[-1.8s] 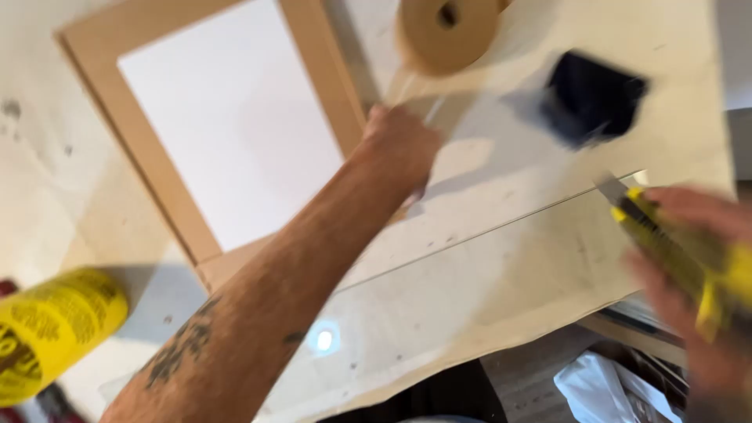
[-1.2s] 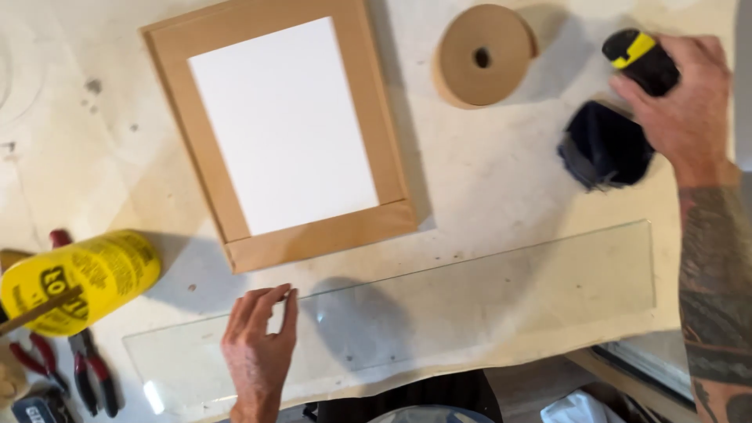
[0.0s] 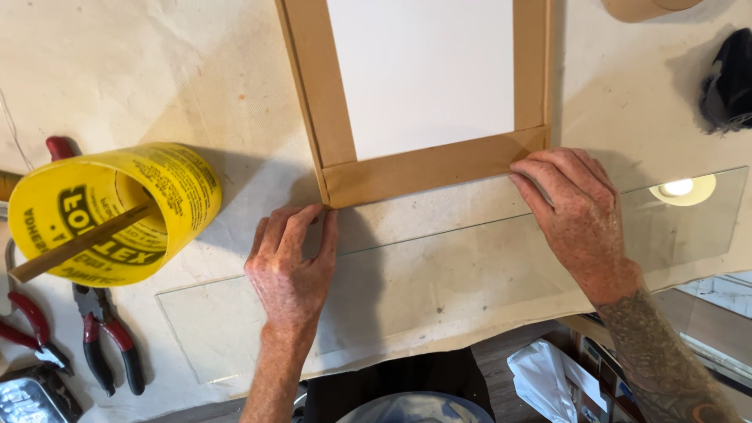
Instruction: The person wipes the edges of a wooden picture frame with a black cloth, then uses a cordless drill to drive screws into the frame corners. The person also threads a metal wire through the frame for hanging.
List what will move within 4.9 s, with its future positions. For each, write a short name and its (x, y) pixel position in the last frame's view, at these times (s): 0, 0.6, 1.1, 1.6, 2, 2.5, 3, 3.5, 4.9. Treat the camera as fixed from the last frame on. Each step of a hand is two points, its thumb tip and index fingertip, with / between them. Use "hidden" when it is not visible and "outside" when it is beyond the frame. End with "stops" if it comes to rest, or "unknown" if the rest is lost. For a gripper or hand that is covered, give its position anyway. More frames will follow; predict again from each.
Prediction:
left hand: (327, 205)/(321, 209) (326, 207)/(320, 210) (323, 208)/(315, 214) (322, 207)/(312, 210) (326, 210)/(331, 208) (326, 209)/(335, 208) (394, 203)/(398, 191) (390, 190)/(397, 190) (328, 203)/(326, 205)
right hand: (515, 171)/(518, 163) (451, 180)/(450, 180) (375, 201)/(366, 200) (358, 210)/(352, 197) (384, 199)/(379, 197) (472, 177)/(470, 176) (527, 161)/(527, 159) (536, 165)/(538, 156) (402, 199)/(400, 191)

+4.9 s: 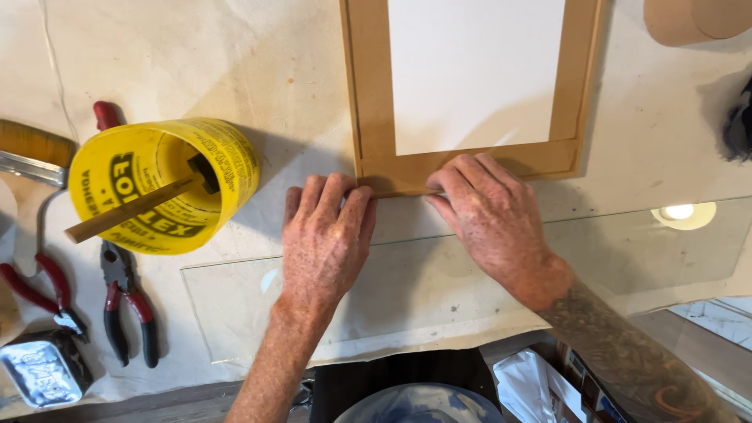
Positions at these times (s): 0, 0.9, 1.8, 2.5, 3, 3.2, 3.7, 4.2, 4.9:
black cloth: (739, 120) (739, 120) (739, 120) (739, 120) (722, 105) (646, 162) (480, 121) (421, 108) (418, 68)
left hand: (367, 194)/(366, 196) (365, 202)/(334, 219) (364, 199)/(347, 205) (358, 210)/(353, 201) (382, 226)/(379, 224) (391, 242)/(382, 223) (450, 236)/(407, 199) (419, 226)/(405, 201) (405, 227)/(396, 197)
right hand: (434, 197)/(436, 189) (383, 200)/(380, 196) (377, 198)/(373, 197) (696, 150)/(718, 132) outside (690, 162)/(690, 140) (475, 175)/(436, 176) (396, 176)/(366, 190) (396, 153)/(370, 163)

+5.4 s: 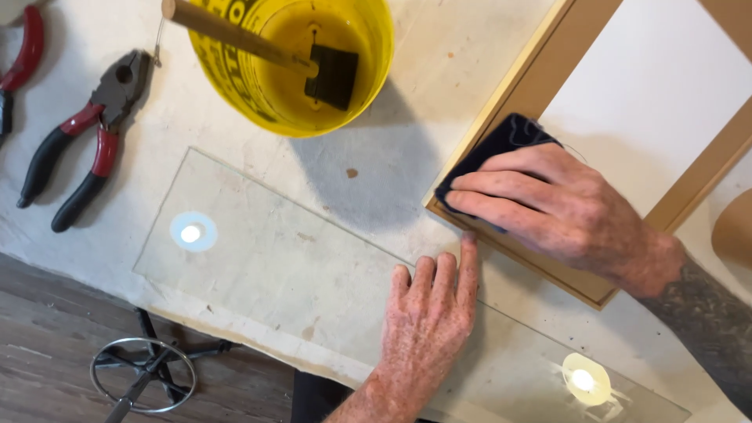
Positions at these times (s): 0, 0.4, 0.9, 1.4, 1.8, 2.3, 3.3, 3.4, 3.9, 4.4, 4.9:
black cloth: (499, 155) (471, 172) (469, 163) (491, 163) (484, 181) (481, 174) (498, 176) (504, 153) (504, 182) (479, 231) (461, 222)
left hand: (449, 269)/(465, 234) (455, 261)/(459, 245) (447, 273)/(460, 235) (453, 268)/(454, 258) (448, 273)/(458, 243) (447, 272)/(459, 232) (451, 273)/(461, 243) (443, 275)/(461, 235) (409, 249)/(423, 220) (478, 130)/(499, 85) (485, 126)/(502, 87)
right hand: (480, 209)/(455, 194) (452, 215)/(430, 209) (464, 191)/(439, 188) (458, 227)/(431, 221) (474, 243)/(457, 237) (460, 236)/(456, 227) (461, 233)/(465, 226) (470, 212)/(468, 211) (459, 220)/(436, 206) (472, 246)/(468, 216) (441, 237)/(439, 205)

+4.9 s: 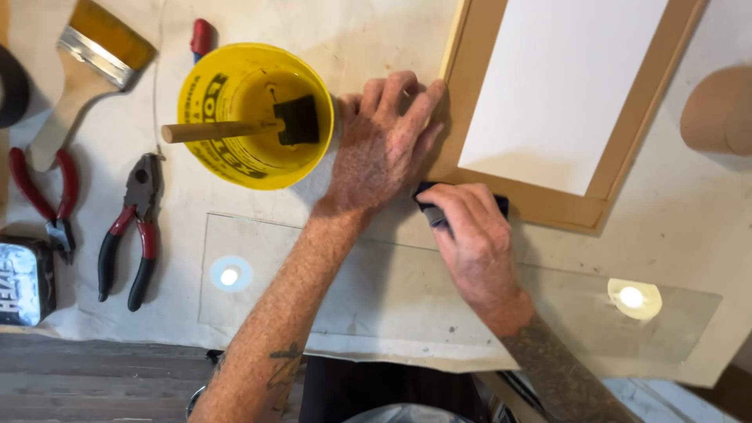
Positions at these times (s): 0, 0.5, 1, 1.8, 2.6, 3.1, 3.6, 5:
black cloth: (447, 202) (475, 204) (599, 228) (496, 191) (644, 215) (649, 201) (646, 164) (607, 223)
left hand: (440, 119)/(441, 85) (437, 135)/(443, 91) (430, 128)/(442, 93) (428, 127)/(437, 92) (428, 124)/(444, 89) (564, 272)/(578, 235) (578, 269)/(572, 230) (418, 208)/(420, 185)
right hand: (436, 218)/(423, 195) (443, 209)/(431, 202) (571, 235)/(571, 226) (454, 205)/(440, 181) (652, 240)/(646, 205) (632, 246)/(599, 225) (622, 201)/(601, 204) (601, 231)/(569, 221)

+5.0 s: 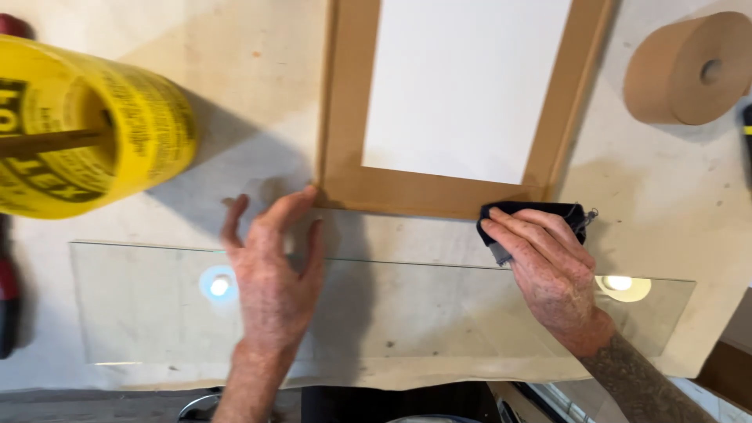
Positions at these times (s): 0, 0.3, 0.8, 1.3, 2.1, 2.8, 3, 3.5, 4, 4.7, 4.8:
black cloth: (529, 221) (398, 201) (433, 207) (431, 215) (551, 232) (384, 232) (416, 237) (418, 225) (386, 224) (680, 225) (680, 225)
left hand: (314, 220)/(302, 195) (304, 215)/(304, 185) (346, 223)/(327, 184) (370, 220)/(334, 168) (371, 220)/(321, 162) (351, 228)/(322, 158) (329, 232)/(317, 154) (300, 224)/(313, 150) (316, 225)/(316, 151) (505, 267)/(511, 290) (693, 364)/(669, 278)
right hand: (523, 231)/(488, 221) (341, 213)/(324, 203) (378, 227)/(368, 204) (427, 219)/(410, 208) (565, 267)/(542, 219) (388, 241)/(364, 205) (424, 253)/(392, 214) (396, 244)/(383, 206) (385, 255)/(360, 225) (668, 269)/(624, 227) outside/(685, 189)

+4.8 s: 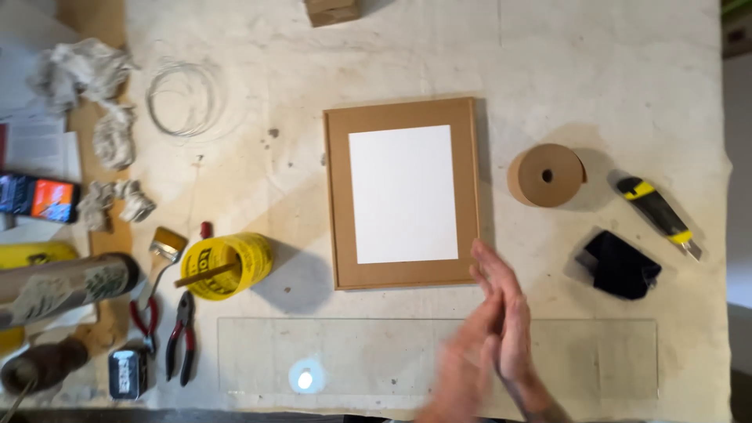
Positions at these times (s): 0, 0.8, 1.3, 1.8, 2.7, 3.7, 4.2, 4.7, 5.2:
wooden picture frame: (403, 194) (406, 190) (409, 138) (444, 196) (442, 195) (622, 246) (436, 183) (412, 202) (406, 191)
left hand: (494, 336)/(495, 296) (349, 222)/(325, 197) (352, 171)/(312, 146) (289, 229)/(265, 208) (311, 226)/(296, 180) (439, 268)/(457, 275) (337, 285)/(329, 220) (346, 281)/(330, 232) (339, 294)/(329, 279)
right hand: (520, 298)/(481, 249) (461, 187)/(486, 152) (468, 161)/(522, 126) (608, 234)/(653, 190) (587, 235)/(622, 183) (569, 227)/(528, 152) (480, 208)/(500, 171) (462, 205)/(491, 181) (409, 261)/(405, 250)

